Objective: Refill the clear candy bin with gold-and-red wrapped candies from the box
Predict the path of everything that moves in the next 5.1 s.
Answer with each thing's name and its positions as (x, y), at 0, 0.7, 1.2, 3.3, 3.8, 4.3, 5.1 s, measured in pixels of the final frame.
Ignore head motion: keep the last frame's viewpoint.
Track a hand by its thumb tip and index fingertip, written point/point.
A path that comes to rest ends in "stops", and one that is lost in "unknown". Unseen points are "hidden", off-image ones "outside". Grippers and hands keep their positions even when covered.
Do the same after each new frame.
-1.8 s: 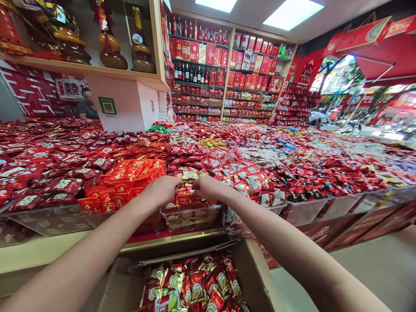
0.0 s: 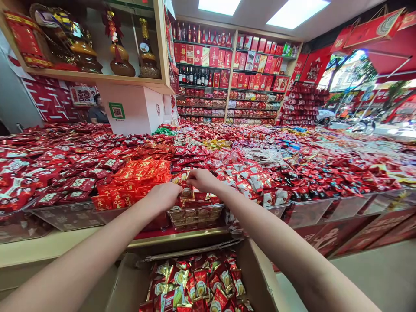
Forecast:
gold-and-red wrapped candy: hidden hidden hidden hidden hidden (194, 271) (205, 263)
left hand: (177, 198)/(176, 197) (176, 193)/(180, 190) (176, 197)/(178, 194) (196, 260)/(201, 256) unknown
right hand: (188, 181)/(188, 183) (181, 188)/(177, 188) (194, 182)/(192, 183) unknown

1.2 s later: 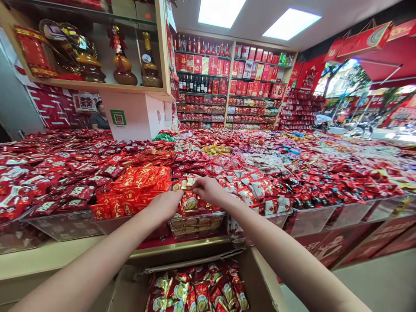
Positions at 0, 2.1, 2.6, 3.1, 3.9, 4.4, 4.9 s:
gold-and-red wrapped candy: hidden hidden hidden (195, 285) (208, 276) (197, 200) (195, 199)
left hand: (177, 205)/(179, 201) (198, 273)/(203, 269) unknown

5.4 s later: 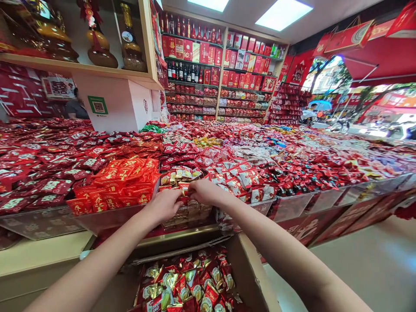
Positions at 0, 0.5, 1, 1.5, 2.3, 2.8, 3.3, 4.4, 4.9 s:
gold-and-red wrapped candy: hidden hidden hidden (193, 282) (187, 259) (195, 271) (197, 193) hidden hidden
left hand: (181, 201)/(184, 200) (172, 278)/(176, 281) outside/(178, 309) (185, 289)/(184, 269) (188, 257)/(183, 239) (198, 275)/(189, 248) (191, 196)/(194, 187) (188, 207)/(191, 201) (167, 305)/(178, 281)
right hand: (193, 195)/(190, 195) (203, 288)/(197, 271) (197, 285)/(189, 279) (198, 279)/(198, 269) (193, 291)/(188, 279) (196, 259)/(194, 257) (210, 185)/(207, 186) (208, 213)/(207, 215) (215, 288)/(210, 266)

